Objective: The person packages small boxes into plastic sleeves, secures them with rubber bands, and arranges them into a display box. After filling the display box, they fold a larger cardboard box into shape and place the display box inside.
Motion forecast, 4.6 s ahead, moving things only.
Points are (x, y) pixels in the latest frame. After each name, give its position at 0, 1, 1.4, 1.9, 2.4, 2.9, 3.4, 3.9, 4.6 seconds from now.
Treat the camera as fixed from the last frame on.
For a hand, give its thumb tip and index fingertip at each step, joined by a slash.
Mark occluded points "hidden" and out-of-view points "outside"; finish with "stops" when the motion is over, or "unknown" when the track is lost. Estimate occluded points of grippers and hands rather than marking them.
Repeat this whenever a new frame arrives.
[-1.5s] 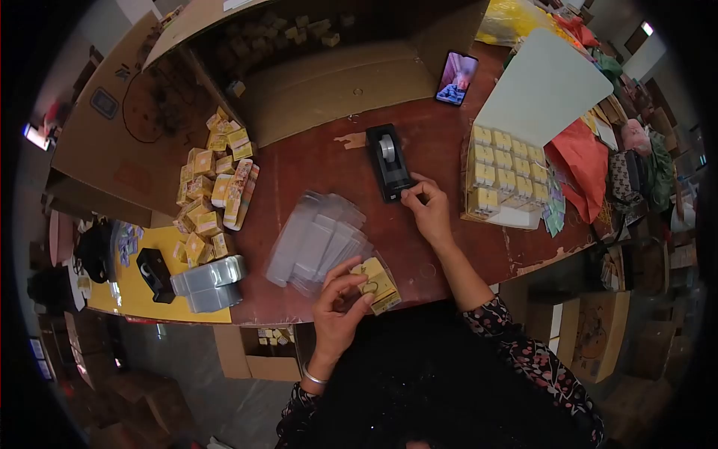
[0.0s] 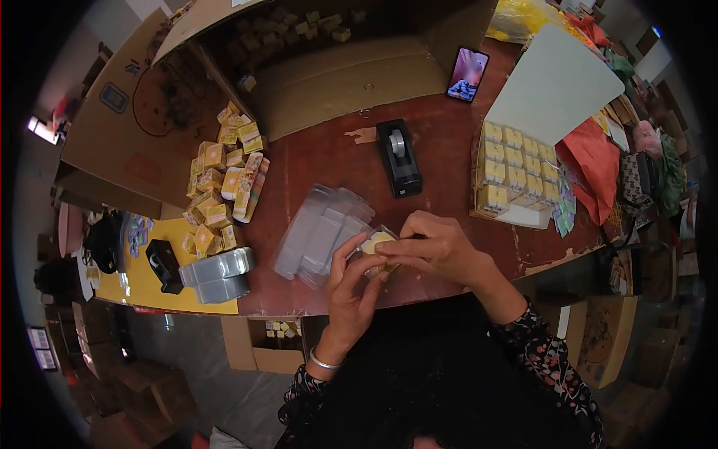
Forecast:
clear sleeve packed with yellow boxes: (378, 251) (528, 217) (524, 207) (517, 201) stops
clear plastic sleeve: hidden hidden hidden (326, 215) (314, 224) (342, 256) (361, 270) (366, 269) (297, 292)
left hand: (383, 274)/(380, 254) (437, 267)/(446, 248) (442, 266)/(451, 245) (331, 240)/(310, 216) (296, 234)/(284, 231) (328, 262)/(321, 242) (362, 281)/(349, 249) (355, 290)/(362, 255) (288, 309)/(277, 280)
right hand: (394, 257)/(384, 246) (538, 248)/(555, 211) (528, 222)/(533, 194) (525, 221)/(534, 200) (395, 243)/(387, 228) (366, 262)/(346, 244) (379, 258)/(367, 256) (384, 227)/(374, 239) (234, 209)/(231, 194)

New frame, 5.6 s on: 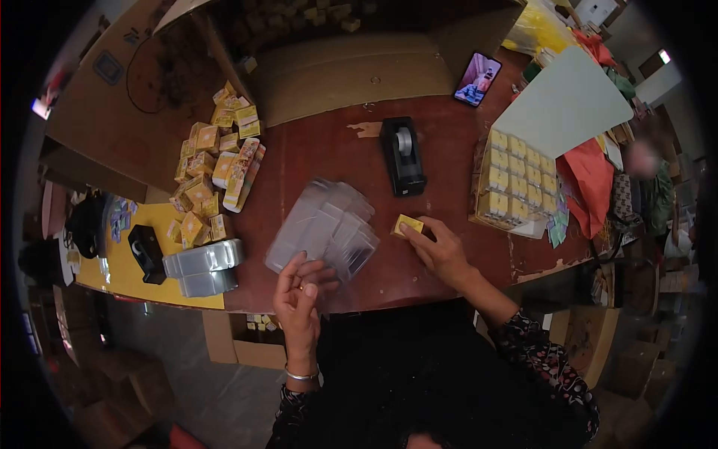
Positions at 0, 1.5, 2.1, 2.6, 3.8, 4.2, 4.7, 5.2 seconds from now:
clear plastic sleeve: (330, 285) (343, 278) (347, 284) (374, 278) (386, 281) (390, 307) (389, 323) (389, 324)
small yellow-orange box: (408, 228) (418, 236) (421, 234) (404, 241) (387, 274) (389, 301) (389, 318) (389, 320)
left hand: (311, 285)/(302, 254) (335, 289)/(324, 257) (336, 290)/(324, 259) (375, 291)/(359, 252) (380, 285)/(377, 262) (376, 300)/(375, 292) (383, 319)/(381, 308) (380, 309)/(380, 302)
right hand: (415, 240)/(404, 225) (413, 260)/(428, 213) (423, 249)/(425, 210) (421, 266)/(420, 228) (396, 279)/(390, 255) (397, 290)/(398, 282) (392, 311)/(390, 303) (388, 306)/(389, 304)

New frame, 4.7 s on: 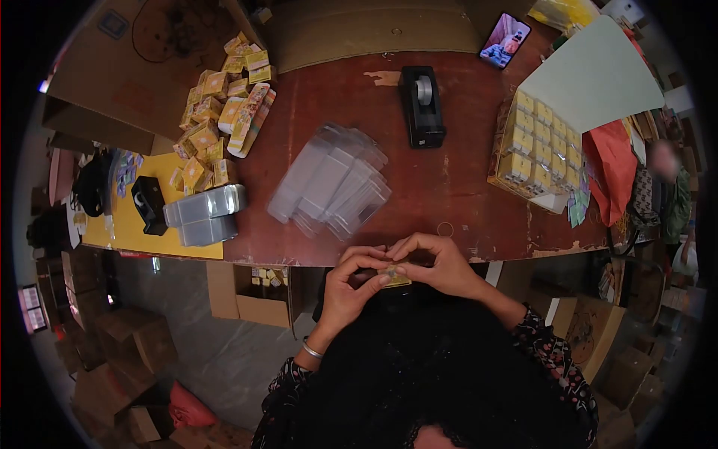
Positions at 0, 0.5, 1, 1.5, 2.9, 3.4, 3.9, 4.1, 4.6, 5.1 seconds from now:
clear plastic sleeve: (394, 282) (394, 283) (394, 277) (394, 277) (383, 236) (382, 235) (382, 212) (381, 197) (388, 197) (396, 200)
small yellow-orange box: (394, 276) (394, 278) (394, 271) (394, 270) (383, 234) (383, 232) (383, 209) (383, 193) (392, 190) (398, 193)
left hand: (388, 277)/(386, 265) (386, 266)/(386, 258) (386, 285)/(388, 263) (385, 282)/(375, 257) (377, 257)/(372, 242) (376, 252)/(370, 239) (379, 231)/(372, 216) (382, 220)/(381, 206) (392, 222)/(400, 215) (402, 228)/(400, 213)
right hand: (398, 269)/(396, 259) (394, 263)/(395, 261) (405, 271)/(403, 265) (405, 266)/(401, 260) (435, 121)/(437, 122) (441, 128)/(437, 133) (443, 150)/(443, 150) (439, 193)/(434, 191) (410, 210)/(405, 195) (409, 217)/(412, 204)

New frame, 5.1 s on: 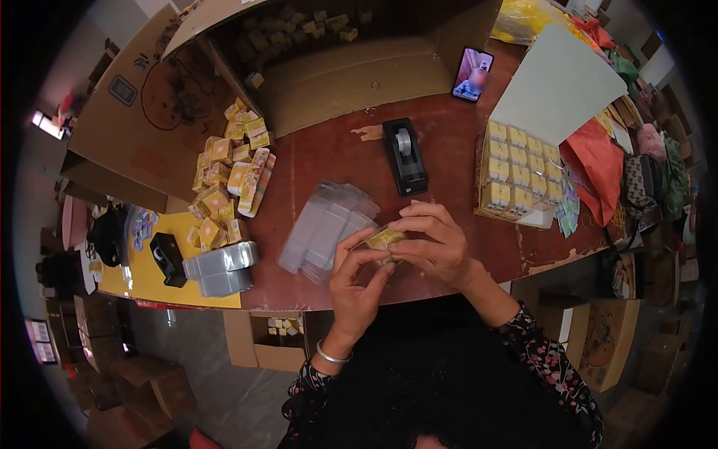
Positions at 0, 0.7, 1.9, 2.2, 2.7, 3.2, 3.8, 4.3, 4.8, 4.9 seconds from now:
clear plastic sleeve: (384, 244) (371, 205) (335, 218) (328, 210) (309, 226) (347, 266) (381, 272) (401, 255) (409, 243) (412, 246)
small yellow-orange box: (385, 238) (378, 214) (339, 221) (331, 215) (312, 232) (349, 275) (386, 282) (405, 264) (410, 251) (414, 256)
small pale yellow carton: (348, 34) (348, 34) (348, 34) (342, 42) (312, 85) (388, 198) (413, 239) (435, 211) (421, 214) (419, 224)
left hand: (392, 267)/(388, 254) (354, 258)/(302, 207) (329, 236)/(323, 213) (327, 222)/(321, 202) (306, 240)/(294, 211) (318, 278)/(347, 220) (338, 282)/(391, 227) (371, 268)/(396, 213) (411, 269)/(394, 220) (413, 268)/(393, 221)
right hand: (397, 257)/(396, 246) (391, 238)/(386, 202) (347, 38)/(352, 31) (341, 49)/(345, 43) (327, 86)/(310, 77) (419, 206)/(388, 183) (428, 254)/(405, 220) (442, 226)/(439, 187) (425, 234)/(432, 191) (425, 242)/(425, 204)

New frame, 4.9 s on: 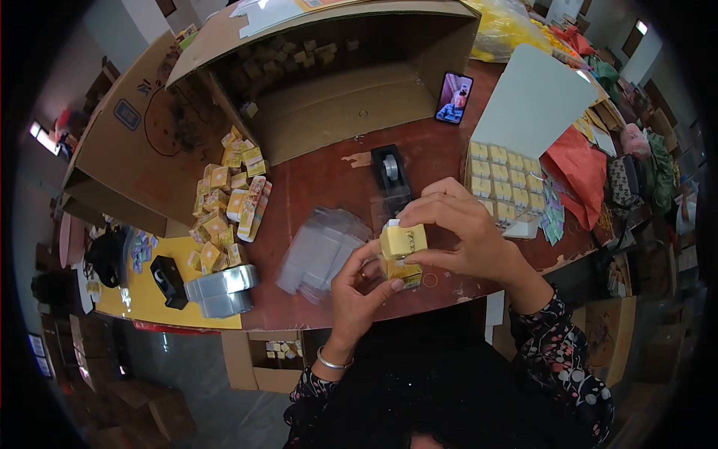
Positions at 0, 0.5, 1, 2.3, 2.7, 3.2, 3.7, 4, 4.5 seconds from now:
clear plastic sleeve: (401, 262) (403, 276) (404, 328) (403, 333) (398, 320) (391, 308) (393, 306) (388, 293) (383, 258)
small yellow-orange box: (403, 271) (406, 294) (406, 340) (405, 342) (402, 333) (395, 320) (397, 318) (393, 305) hidden
small pale yellow carton: (404, 239) (402, 267) (401, 323) (402, 330) (395, 314) (387, 301) (390, 299) (384, 285) (384, 257)
left hand: (402, 281)/(383, 240) (400, 293)/(374, 249) (392, 323)/(388, 308) (390, 329)/(393, 317) (388, 327)/(388, 310) (383, 318)/(382, 303) (385, 316)/(384, 300) (381, 303)/(379, 287) (384, 282)/(388, 266)
right hand: (411, 256)/(409, 222) (413, 282)/(407, 243) (408, 317)/(400, 300) (406, 322)/(408, 318) (430, 248)/(422, 243) (402, 192)/(403, 196) (406, 208)/(407, 213) (409, 206)/(409, 210) (400, 267)/(395, 266)

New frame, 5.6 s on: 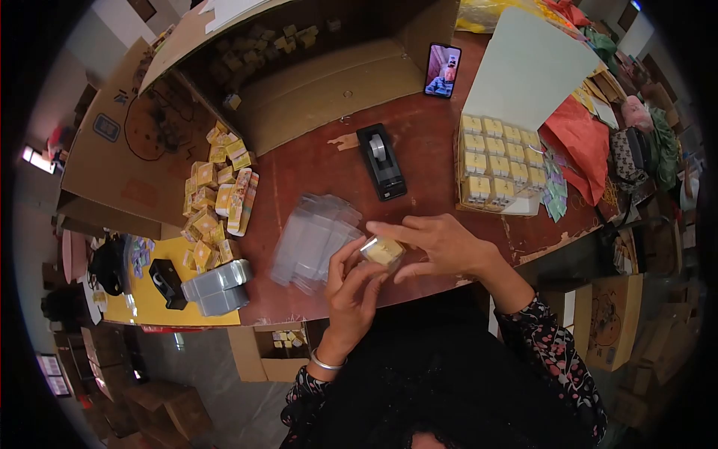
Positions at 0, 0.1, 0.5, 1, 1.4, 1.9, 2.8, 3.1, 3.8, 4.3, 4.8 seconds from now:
clear plastic sleeve: (381, 253) (380, 251) (444, 230) (532, 199) (522, 195) stops
small yellow-orange box: hidden hidden (430, 221) (525, 199) hidden hidden hidden hidden hidden hidden hidden
small pale yellow carton: (384, 251) (384, 249) (457, 235) (540, 200) (523, 193) stops
small pale yellow carton: (231, 101) (231, 101) (231, 101) (231, 101) (231, 101) (231, 101) (278, 128) (318, 160) stops
clear plastic sleeve: hidden hidden hidden hidden hidden hidden hidden hidden (305, 235) (332, 238) (361, 251)
left hand: (384, 277)/(384, 264) (382, 277)/(389, 270) (438, 279)/(462, 279) (424, 277)/(438, 263) (421, 273)/(430, 259) (285, 100)/(278, 90) (302, 133)/(296, 116) (329, 163)/(313, 141) (278, 234)/(271, 233) (321, 261)/(319, 247) (349, 260)/(350, 240)
right hand: (398, 274)/(374, 225) (412, 258)/(399, 204) (465, 251)/(476, 207) (544, 215)/(544, 185) (525, 210)/(528, 192) (455, 263)/(456, 254) (452, 257)/(451, 252) (453, 257)/(452, 255) (412, 272)/(408, 264) (372, 254)/(357, 221) (385, 260)/(379, 245)

